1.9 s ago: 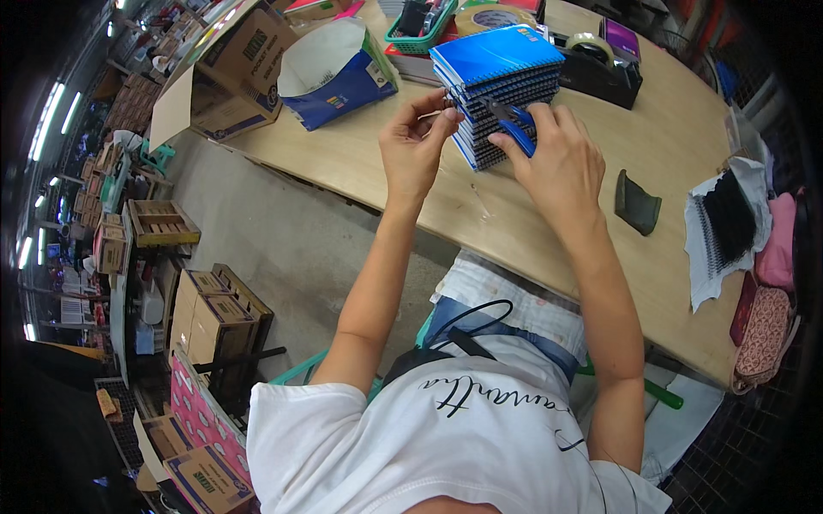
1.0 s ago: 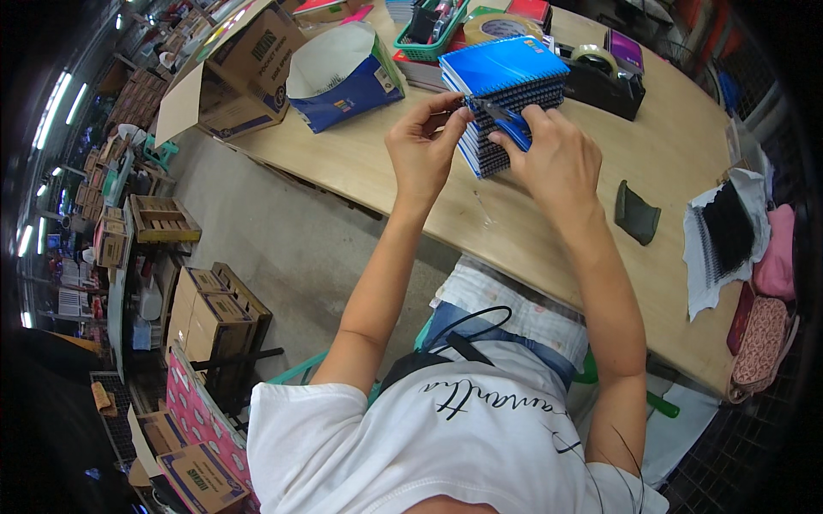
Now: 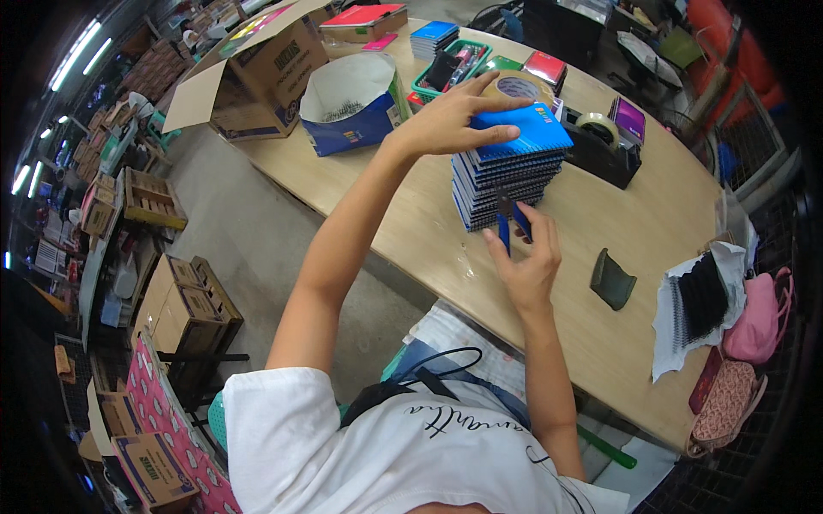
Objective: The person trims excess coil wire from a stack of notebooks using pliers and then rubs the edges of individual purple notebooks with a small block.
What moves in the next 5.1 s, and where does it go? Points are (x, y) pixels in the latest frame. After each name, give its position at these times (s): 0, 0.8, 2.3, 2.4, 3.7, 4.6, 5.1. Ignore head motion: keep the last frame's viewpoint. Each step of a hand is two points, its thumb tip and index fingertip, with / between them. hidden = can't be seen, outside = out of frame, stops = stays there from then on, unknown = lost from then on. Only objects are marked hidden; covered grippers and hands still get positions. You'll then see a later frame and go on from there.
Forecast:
blue-handled pliers: (509, 217) (495, 206) (490, 220) (489, 220) (498, 224) stops
left hand: (512, 141)/(525, 104) (510, 157)/(526, 124) unknown
right hand: (491, 235)/(518, 207) (491, 216)/(491, 208) (482, 227)/(502, 210) (481, 228)/(500, 210) (482, 231)/(497, 220) (488, 235)/(504, 215) (498, 230)/(516, 205)

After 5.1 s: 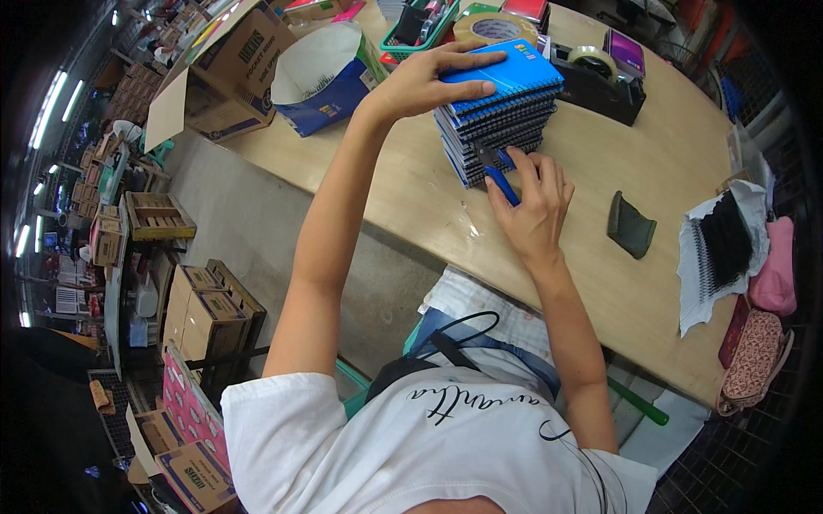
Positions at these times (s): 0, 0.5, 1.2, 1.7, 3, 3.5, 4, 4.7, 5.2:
blue-handled pliers: (498, 177) (499, 189) (504, 187) (493, 195) (495, 195) (491, 208) (494, 195) stops
left hand: (492, 93)/(500, 58) (491, 92)/(500, 57) (493, 87)/(502, 49) (495, 88)/(502, 50) (497, 81)/(498, 47) (496, 82)/(501, 42) (499, 80)/(501, 49) stops
right hand: (495, 183)/(511, 152) (489, 178)/(491, 171) (484, 195)/(498, 176) (488, 184)/(482, 183) (486, 194)/(489, 189) (485, 197)/(483, 193) (477, 201)/(495, 186) (483, 200)/(497, 192) (483, 201)/(501, 185)

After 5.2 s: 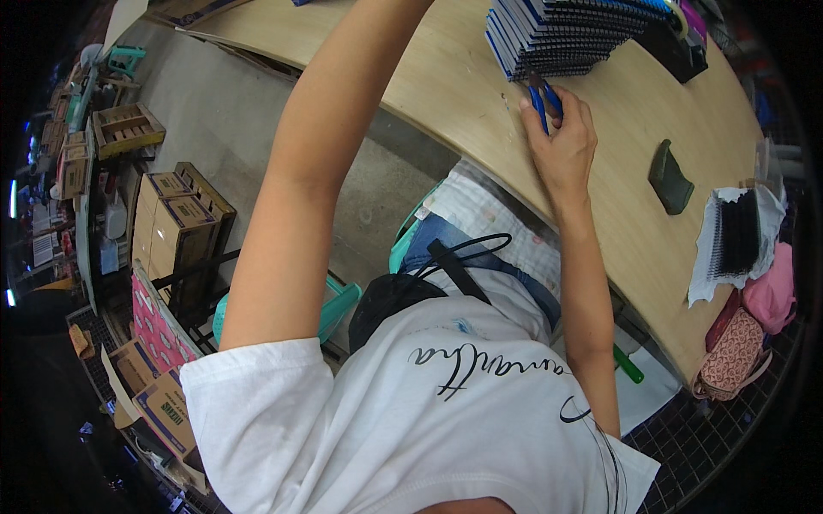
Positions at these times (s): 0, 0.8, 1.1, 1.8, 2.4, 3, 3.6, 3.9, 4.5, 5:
blue-handled pliers: (543, 100) (548, 100) (553, 111) (555, 112) (546, 97) (540, 105) stops
right hand: (528, 100)/(549, 89) (531, 101)/(548, 89) (539, 97)/(538, 105) (540, 91)/(537, 108) (533, 99)/(544, 107) (529, 108)/(550, 101) stops

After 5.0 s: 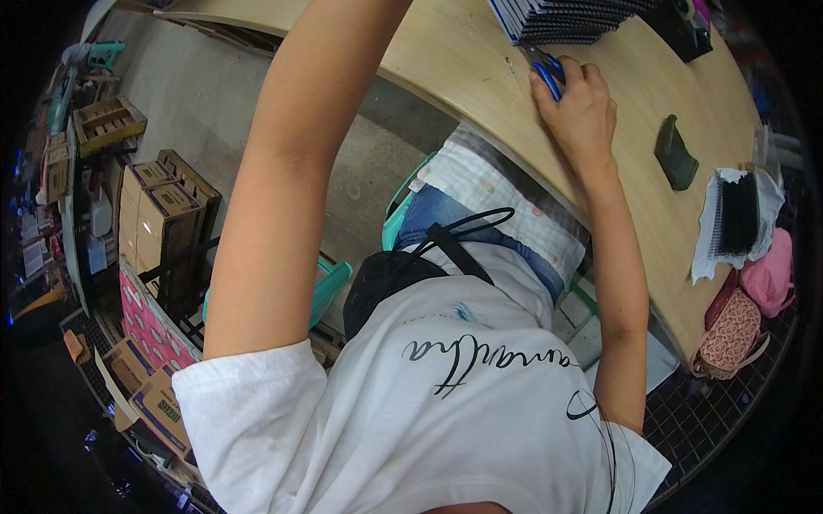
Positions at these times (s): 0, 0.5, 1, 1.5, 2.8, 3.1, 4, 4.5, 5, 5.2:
blue-handled pliers: (544, 71) (549, 68) (551, 64) (539, 72) (642, 155) stops
stack of blue spiral notebooks: (561, 17) (561, 17) (561, 17) (561, 17) outside outside (577, 5) (569, 7) (532, 69) (522, 70)
left hand: outside outside outside outside outside outside outside/(528, 6) outside/(548, 5) (450, 42)/(472, 80) (440, 63)/(445, 92)
right hand: (536, 76)/(559, 67) (539, 71)/(555, 65) (545, 70)/(561, 66) (530, 82)/(556, 67) (674, 53)/(621, 50) (646, 30)/(597, 28) (651, 50)/(599, 34) (605, 23)/(569, 20) (560, 94)/(533, 81) (561, 93)/(527, 81)

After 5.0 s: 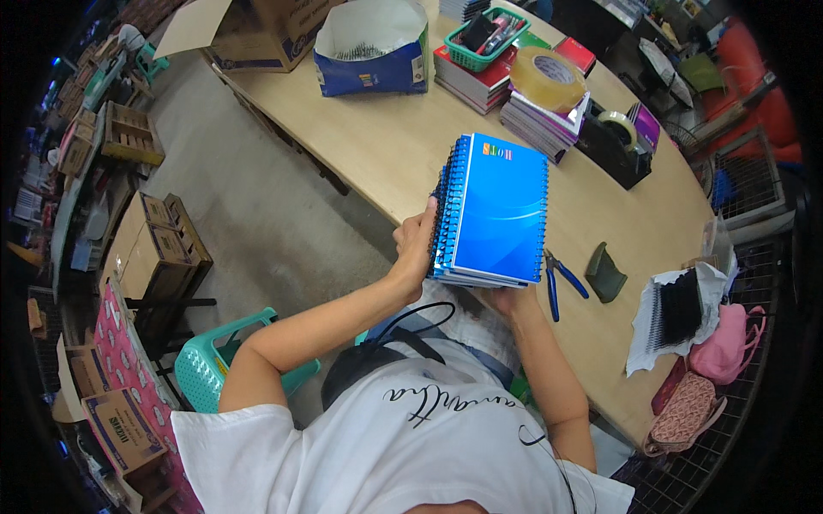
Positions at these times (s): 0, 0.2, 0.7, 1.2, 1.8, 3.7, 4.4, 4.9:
stack of blue spiral notebooks: (491, 213) (484, 213) (469, 233) (512, 94) outside outside stops
left hand: (428, 198)/(442, 223) (421, 210)/(423, 228) (406, 224)/(443, 238) (428, 81)/(463, 112) outside outside outside outside
right hand: (506, 235)/(488, 224) (505, 235)/(483, 225) (489, 249)/(474, 237) (556, 113)/(528, 108) outside outside outside outside

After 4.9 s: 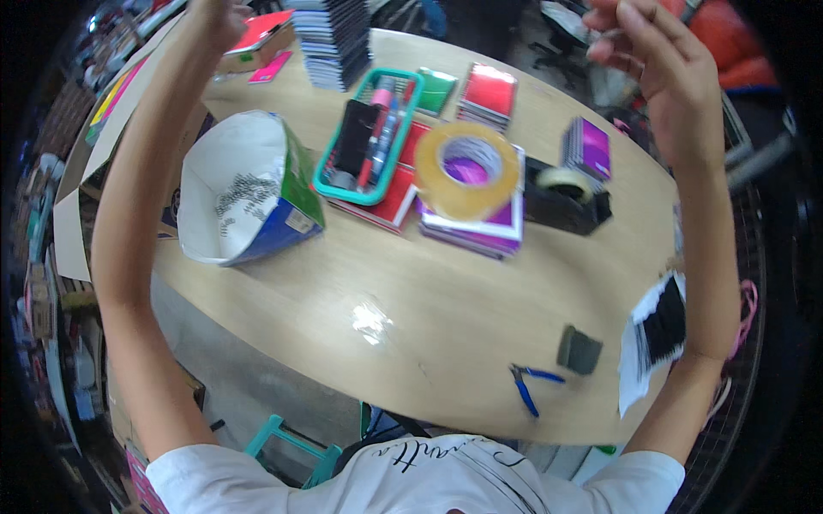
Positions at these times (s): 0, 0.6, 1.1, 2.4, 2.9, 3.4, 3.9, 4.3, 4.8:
stack of purple notebooks: (471, 216) (471, 216) (471, 216) (459, 263) (536, 286) (548, 296) (568, 315) (612, 415) (612, 415)
large roll of clear packing tape: (467, 168) (467, 168) (467, 168) (455, 220) (547, 253) (554, 254) (550, 231) (569, 266) (519, 294)
left hand: outside (430, 254)/(407, 220) (448, 258)/(437, 243) (465, 293)/(457, 261) (560, 314)/(496, 308) (507, 335)/(492, 307) (510, 212)/(531, 218) (438, 239)/(378, 210) (378, 221)/(371, 219)
right hand: (638, 24)/(599, 1) (489, 241)/(505, 207) (531, 121)/(529, 129) (457, 156)/(462, 180) (548, 186)/(539, 210) (607, 219)/(598, 197) (619, 252)/(571, 226) (578, 309)/(609, 273) (505, 351)/(512, 327)

